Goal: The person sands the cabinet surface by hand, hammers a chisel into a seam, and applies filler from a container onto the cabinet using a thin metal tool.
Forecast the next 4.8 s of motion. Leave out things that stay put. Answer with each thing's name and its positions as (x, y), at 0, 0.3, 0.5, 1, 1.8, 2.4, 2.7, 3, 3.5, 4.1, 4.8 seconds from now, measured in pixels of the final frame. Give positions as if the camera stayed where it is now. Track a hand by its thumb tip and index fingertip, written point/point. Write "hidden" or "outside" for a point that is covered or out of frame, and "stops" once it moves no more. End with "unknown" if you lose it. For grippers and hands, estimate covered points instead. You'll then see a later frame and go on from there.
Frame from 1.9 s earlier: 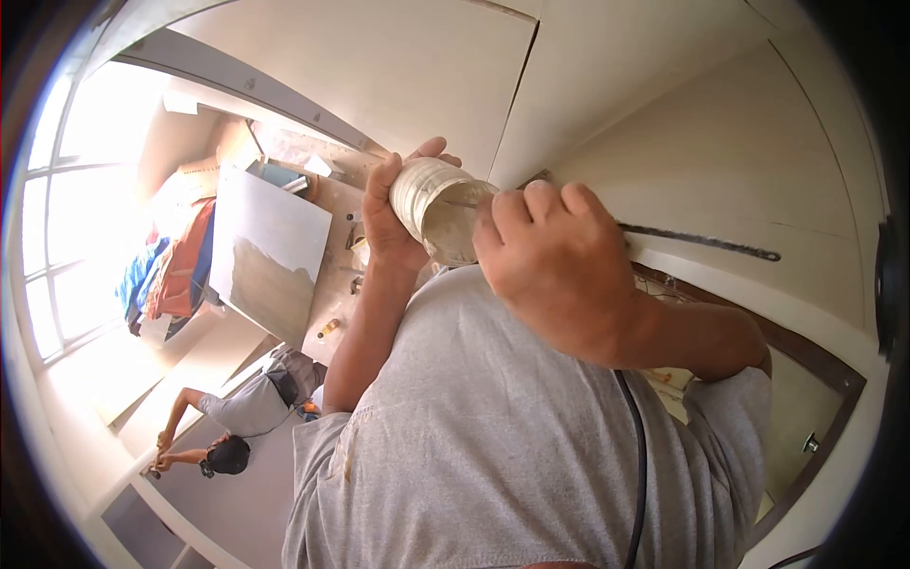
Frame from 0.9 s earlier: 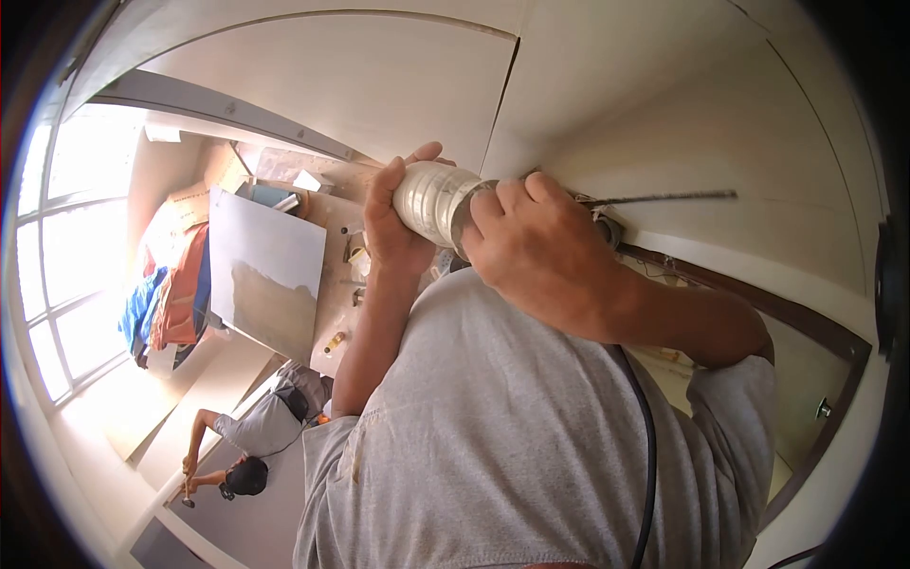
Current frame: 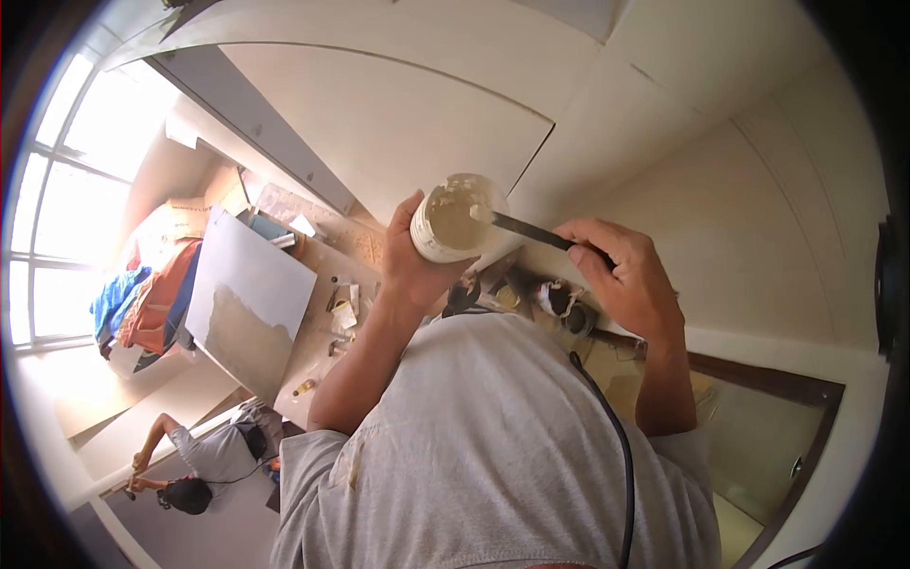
plastic jar of white filler: (455, 219) (462, 194) (472, 173) (538, 85) (503, 106) (500, 110) (495, 114) (489, 119) (481, 128) (479, 123) (475, 119)
thin dark metal blade: (572, 246) (586, 227) (603, 196) hidden hidden hidden hidden hidden hidden hidden hidden
left hand: (418, 191)/(451, 181) (449, 190)/(459, 164) (432, 144)/(476, 137) (462, 53)/(551, 42) (439, 71)/(511, 56) (432, 76)/(502, 58) (425, 79)/(501, 63) (419, 87)/(498, 68) (406, 92)/(488, 76) (397, 92)/(482, 75) (394, 91)/(477, 72)
right hand: (577, 246)/(565, 229) (580, 231)/(572, 218) (605, 201)/(599, 172) unknown

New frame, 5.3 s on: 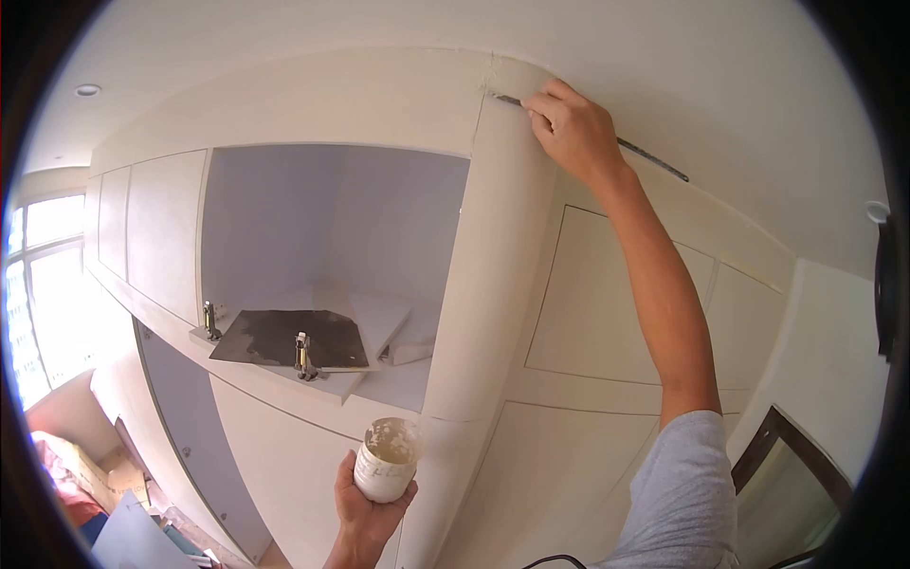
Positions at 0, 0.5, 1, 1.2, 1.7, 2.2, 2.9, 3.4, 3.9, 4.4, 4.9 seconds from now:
thin dark metal blade: (591, 129) (594, 105) (599, 100) (596, 102) (596, 116) (599, 106) (596, 109) (591, 121) (596, 124) (591, 132) (483, 301)
left hand: (351, 448)/(384, 440) (353, 448)/(386, 439) (353, 448)/(385, 440) (355, 448)/(386, 440) (354, 448)/(385, 441) (351, 450)/(383, 441) (350, 451)/(381, 442) (350, 450)/(382, 441) (351, 449)/(383, 441) (352, 450)/(383, 441) (339, 424)/(372, 407)
right hand: (540, 104)/(534, 105) (541, 81)/(541, 85) (546, 78)/(545, 82) (548, 77)/(546, 82) (550, 86)/(537, 77) (551, 80)/(545, 80) (542, 77)/(536, 72) (541, 96)/(529, 91) (543, 97)/(530, 92) (542, 109)/(528, 100) (490, 295)/(458, 288)

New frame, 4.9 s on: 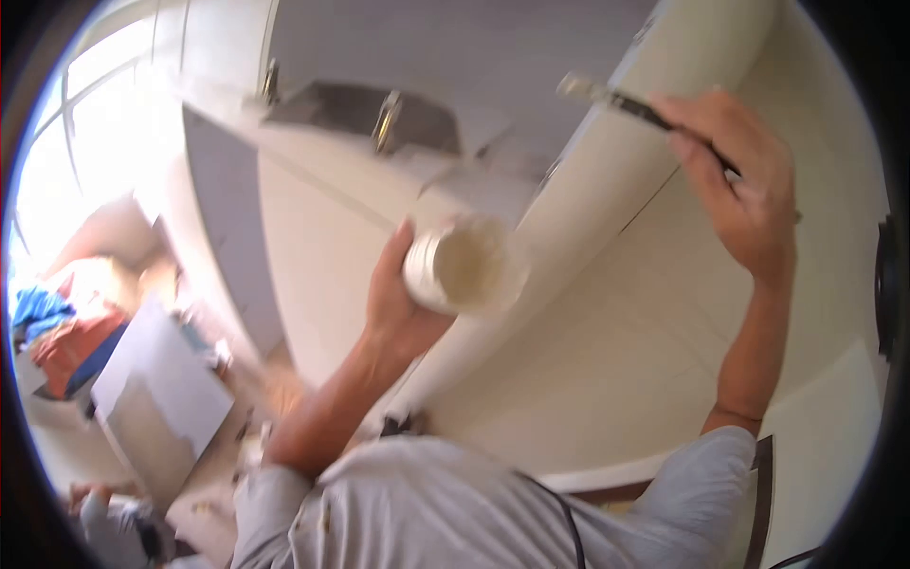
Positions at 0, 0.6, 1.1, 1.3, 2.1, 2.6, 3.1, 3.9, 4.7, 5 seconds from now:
plastic jar of white filler: (458, 266) (434, 299) (433, 309) (441, 311) (517, 197) (533, 173) (593, 72) (564, 83) (553, 104) (548, 107)
thin dark metal blade: (688, 134) (600, 303) (601, 303) (586, 300) (667, 204) (671, 174) (760, 114) (813, 74) (796, 65) (807, 76)
left hand: (407, 223)/(457, 212) (391, 254)/(434, 246) (402, 271)/(438, 268) (413, 270)/(448, 269) (454, 175)/(505, 167) (466, 144)/(523, 140) (515, 38)/(574, 49) (488, 49)/(537, 56) (481, 72)/(536, 75) (479, 74)/(534, 78)
right hand: (693, 133)/(668, 99) (517, 313)/(514, 297) (505, 334)/(501, 322) (515, 329)/(514, 318) (638, 187)/(638, 176) (649, 158)/(647, 145) (739, 87)/(733, 66) (774, 19)/(775, 23) (762, 7)/(755, 1) (772, 16)/outside

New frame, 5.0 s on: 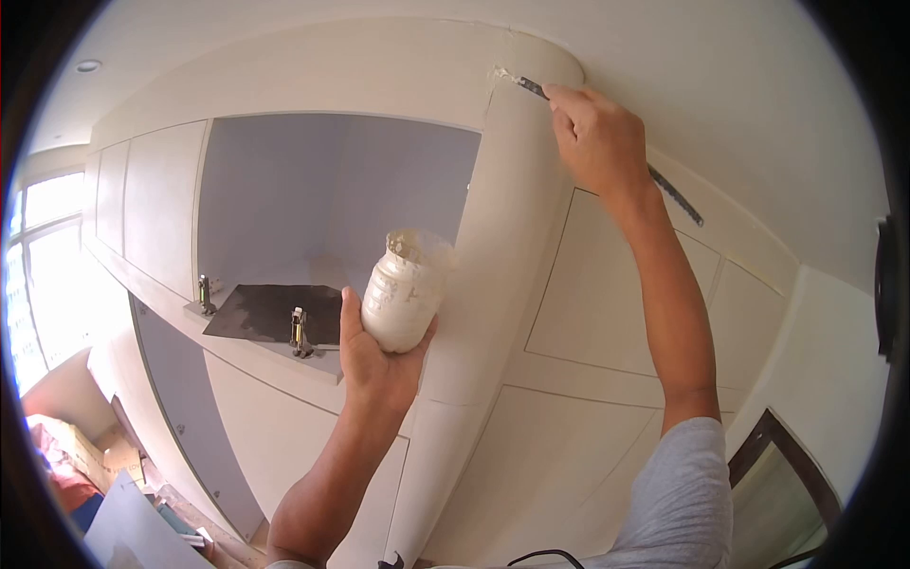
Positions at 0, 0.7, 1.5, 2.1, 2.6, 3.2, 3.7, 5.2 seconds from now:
plastic jar of white filler: (404, 292) (405, 296) (403, 305) (417, 301) (407, 316) (405, 322) stops
thin dark metal blade: (606, 137) (590, 126) (597, 147) (597, 151) (596, 153) (604, 142) (593, 142) (602, 140)
left hand: (348, 285)/(390, 271) (349, 289)/(390, 274) (347, 296)/(389, 283) (362, 294)/(397, 282) (351, 308)/(389, 296) (350, 313)/(390, 300) stops
right hand: (559, 105)/(549, 94) (562, 108)/(553, 102) (551, 120)/(551, 124) (549, 121)/(552, 128) (546, 122)/(546, 127) (556, 111)/(549, 111) (548, 114)/(539, 108) (559, 117)/(535, 105)

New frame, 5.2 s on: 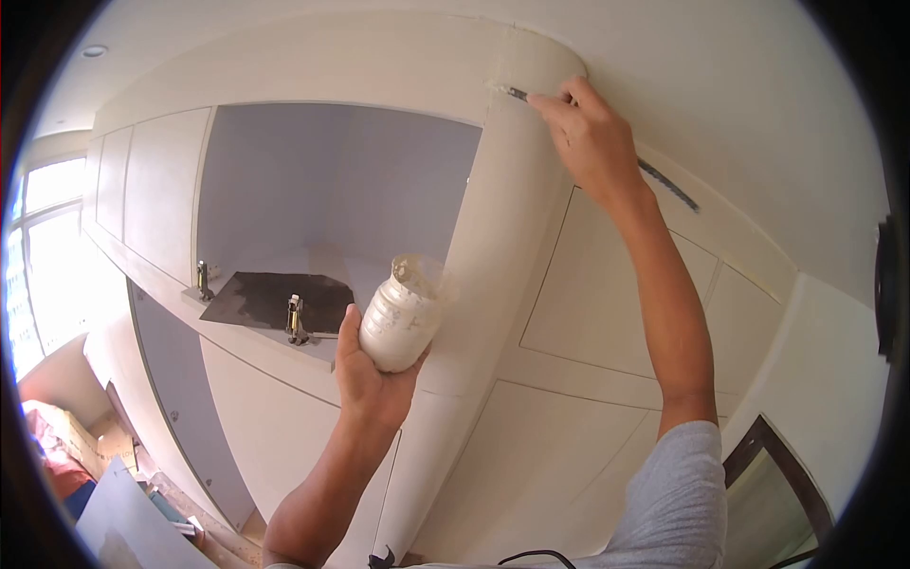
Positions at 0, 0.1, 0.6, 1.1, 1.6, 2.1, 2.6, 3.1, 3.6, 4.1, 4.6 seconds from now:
thin dark metal blade: (603, 138) (596, 134) (592, 149) (595, 158) (600, 168) (606, 159) (603, 168) stops
right hand: (560, 113)/(538, 101) (554, 112)/(531, 102) (550, 127)/(530, 117) (542, 136)/(524, 124) (547, 144)/(529, 134) (566, 137)/(552, 127) (548, 141)/(536, 127) (544, 132)/(534, 127) (544, 132)/(533, 124) (541, 136)/(526, 130) (552, 134)/(536, 118)

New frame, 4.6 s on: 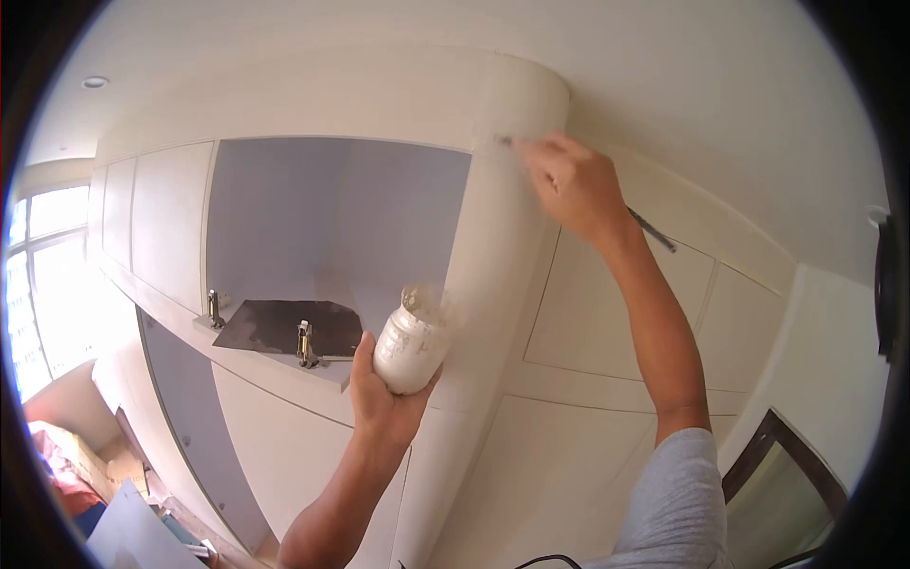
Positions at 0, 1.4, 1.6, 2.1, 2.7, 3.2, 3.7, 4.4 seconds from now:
plastic jar of white filler: (414, 341) (418, 339) (421, 340) (420, 341) (419, 343) (421, 347) (416, 476) (406, 516)
thin dark metal blade: (589, 185) (595, 112) (592, 109) (590, 113) (588, 120) (578, 184) (532, 463) (514, 498)
left hand: (367, 329)/(400, 318) (369, 327)/(401, 317) (371, 328)/(404, 317) (370, 329)/(403, 318) (370, 331)/(403, 319) (372, 333)/(404, 320) (377, 452)/(403, 445) (376, 486)/(400, 483)
right hand: (536, 157)/(520, 143) (536, 77)/(524, 73) (530, 76)/(518, 71) (533, 85)/(520, 81) (532, 90)/(517, 83) (537, 165)/(517, 157) (518, 458)/(508, 444) (460, 519)/(460, 513)

